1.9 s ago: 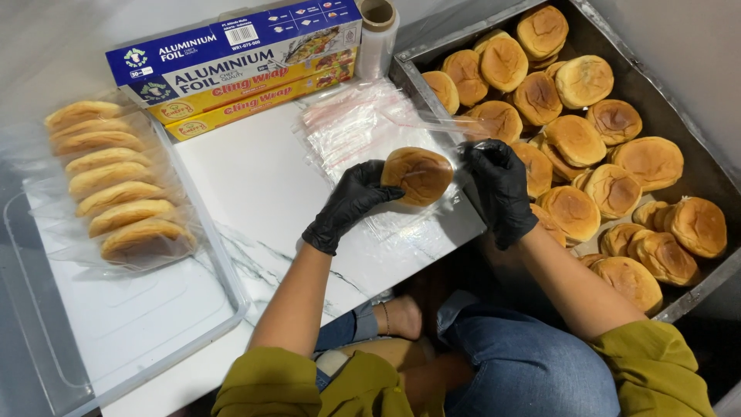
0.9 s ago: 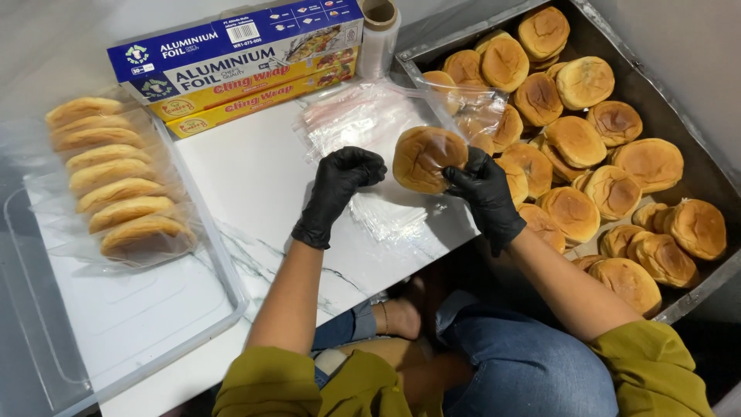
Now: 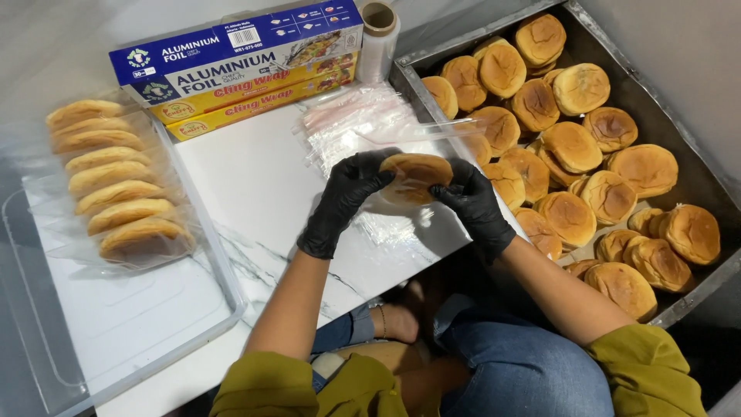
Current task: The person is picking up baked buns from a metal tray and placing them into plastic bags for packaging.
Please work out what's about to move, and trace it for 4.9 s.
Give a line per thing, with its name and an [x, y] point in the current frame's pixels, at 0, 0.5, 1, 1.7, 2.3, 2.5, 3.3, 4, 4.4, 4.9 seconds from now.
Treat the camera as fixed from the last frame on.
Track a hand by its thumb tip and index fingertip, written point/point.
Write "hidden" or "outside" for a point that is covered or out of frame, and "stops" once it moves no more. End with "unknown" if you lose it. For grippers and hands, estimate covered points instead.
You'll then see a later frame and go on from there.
bun in clear plastic bag: [415, 178] [413, 174] [405, 175] [409, 167] [407, 163] [408, 163] [407, 172] [413, 170] [406, 170] [407, 184]
left hand: [401, 171]/[394, 145] [391, 161]/[387, 147] [389, 159]/[384, 148] [372, 150]/[373, 144] [379, 163]/[373, 146] [375, 153]/[374, 152] [370, 167]/[364, 152] [407, 187]/[419, 167] [394, 183]/[408, 161] [395, 183]/[404, 167]
right hand: [424, 187]/[438, 163] [429, 184]/[443, 158] [443, 158]/[451, 155] [454, 145]/[455, 144] [447, 160]/[454, 154] [450, 157]/[453, 153] [449, 170]/[460, 155] [453, 168]/[461, 148] [444, 170]/[452, 137] [437, 192]/[452, 137]

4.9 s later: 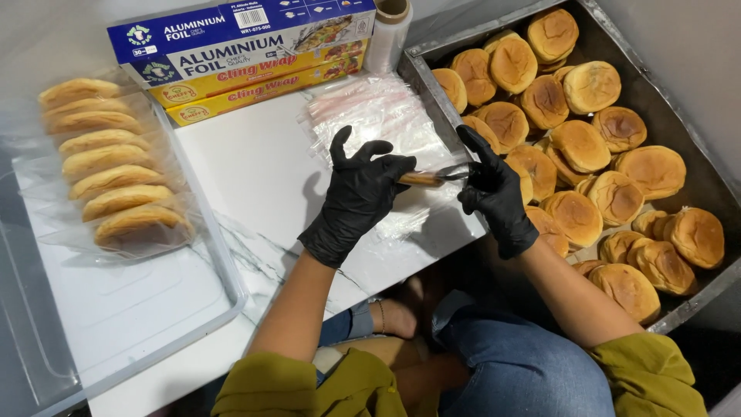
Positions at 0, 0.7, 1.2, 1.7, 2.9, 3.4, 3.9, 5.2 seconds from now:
bun in clear plastic bag: [417, 181] [415, 193] [418, 187] [422, 183] [417, 170] [406, 161] [434, 203] [431, 210]
left hand: [405, 180]/[414, 163] [406, 197]/[413, 178] [384, 175]/[384, 155] [387, 151]/[380, 133] [412, 169]/[410, 152] [401, 156]/[398, 142] [447, 205]/[442, 184] [448, 216]/[446, 199]
right hand: [448, 190]/[466, 133] [419, 220]/[429, 160] [434, 198]/[437, 170] [431, 187]/[443, 163] [441, 173]/[449, 165] [451, 166]/[454, 161] [491, 157]/[488, 140] [459, 171]/[473, 165]

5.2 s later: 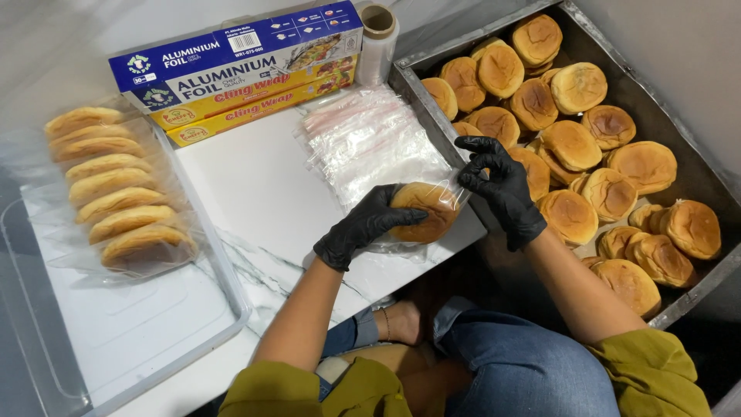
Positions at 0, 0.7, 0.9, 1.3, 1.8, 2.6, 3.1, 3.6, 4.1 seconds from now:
bun in clear plastic bag: [424, 212] [420, 211] [421, 191] [420, 183] [421, 188] [420, 194] [415, 196] [411, 193] [400, 178]
left hand: [440, 217]/[438, 201] [434, 211]/[434, 194] [436, 189]/[430, 170] [425, 182]/[418, 163] [381, 166]/[382, 151] [409, 175]/[394, 154] [395, 172]/[381, 148] [417, 210]/[413, 173] [391, 185]/[380, 160]
right hand: [448, 173]/[461, 167] [464, 161]/[468, 161] [467, 154]/[461, 150] [412, 192]/[426, 167] [416, 195]/[431, 175] [421, 205]/[433, 177] [425, 208]/[430, 179] [422, 207]/[421, 180] [459, 159]/[459, 146]

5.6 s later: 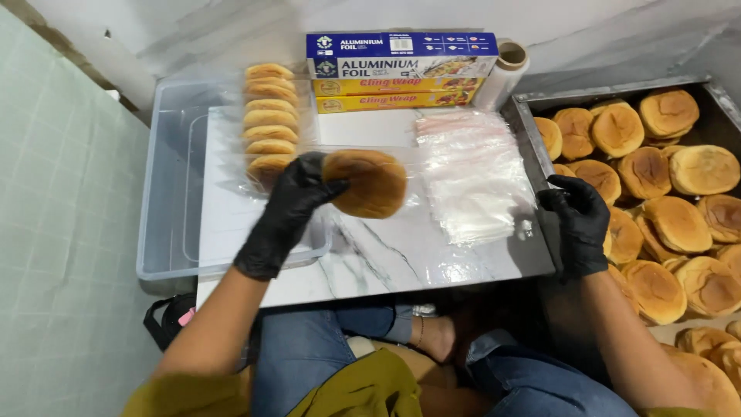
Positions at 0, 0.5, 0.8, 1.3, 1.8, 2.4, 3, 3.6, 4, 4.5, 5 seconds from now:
bun in clear plastic bag: [364, 183] [266, 199] [274, 193] [277, 192] stops
left hand: [349, 186]/[339, 161] [249, 202]/[248, 185] [260, 197]/[250, 181] [268, 205]/[256, 184] [270, 201]/[249, 187] [268, 205]/[265, 204] [252, 202]/[246, 197] [203, 136]/[233, 134] [174, 118]/[212, 111] [190, 99]/[241, 94] [259, 195]/[250, 150]
right hand: [549, 191]/[555, 177] [554, 190]/[554, 182] [553, 191]/[553, 183] [551, 190]/[550, 184] [549, 192]/[545, 185] [548, 192]/[543, 188] stops

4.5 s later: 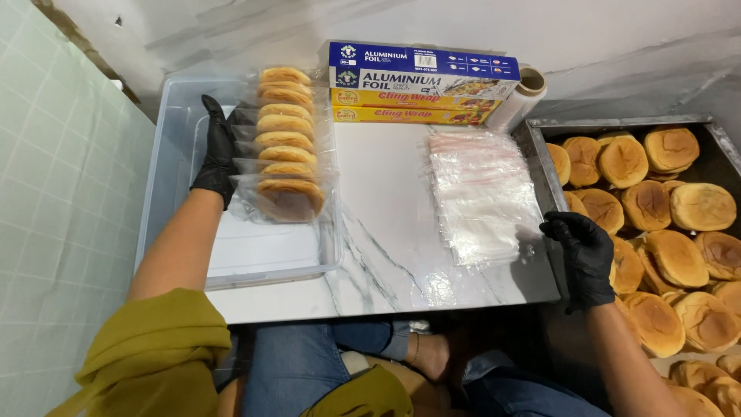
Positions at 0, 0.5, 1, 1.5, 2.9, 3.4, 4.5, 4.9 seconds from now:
empty clear plastic bag: hidden hidden hidden hidden [490, 232] [490, 232] [496, 241] [498, 255]
left hand: [203, 97]/[255, 96] [272, 204]/[268, 159] [315, 217]/[323, 191] [296, 226]/[322, 196] [474, 220]/[488, 200] [475, 209]/[472, 205] [494, 221]/[494, 197] [494, 219]/[490, 218]
right hand: [558, 221]/[553, 216] [560, 225]/[555, 219] [560, 224]/[554, 219] [557, 221]/[554, 216] [543, 226]/[537, 222] [533, 226]/[528, 217] [524, 237]/[527, 222] [532, 229]/[530, 226]

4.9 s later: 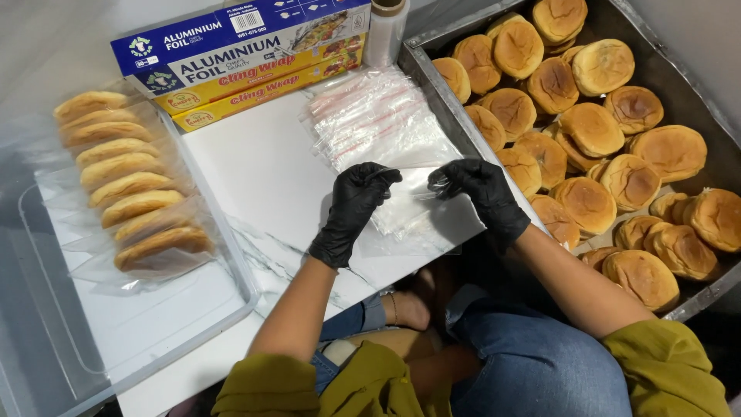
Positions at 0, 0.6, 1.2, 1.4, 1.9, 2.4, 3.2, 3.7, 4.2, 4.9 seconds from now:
empty clear plastic bag: [419, 208] [418, 221] [420, 220] [420, 215] [431, 192] [430, 193] [408, 218] [392, 212] [409, 212] [400, 213]
left hand: [400, 173]/[396, 174] [387, 173]/[383, 171] [398, 194]/[392, 184] [384, 186]/[382, 174] [388, 173]/[388, 175] [393, 193]/[391, 175] [389, 186]/[396, 164] [379, 186]/[371, 183] [380, 184]/[377, 178] [376, 182]/[371, 174]
right hand: [442, 168]/[440, 165] [447, 166]/[442, 167] [448, 172]/[446, 169] [445, 171]/[443, 169] [475, 139]/[466, 142] [475, 138]/[473, 140] [443, 165]/[438, 171] [444, 171]/[443, 171] [447, 165]/[446, 162] [672, 97]/[676, 88]

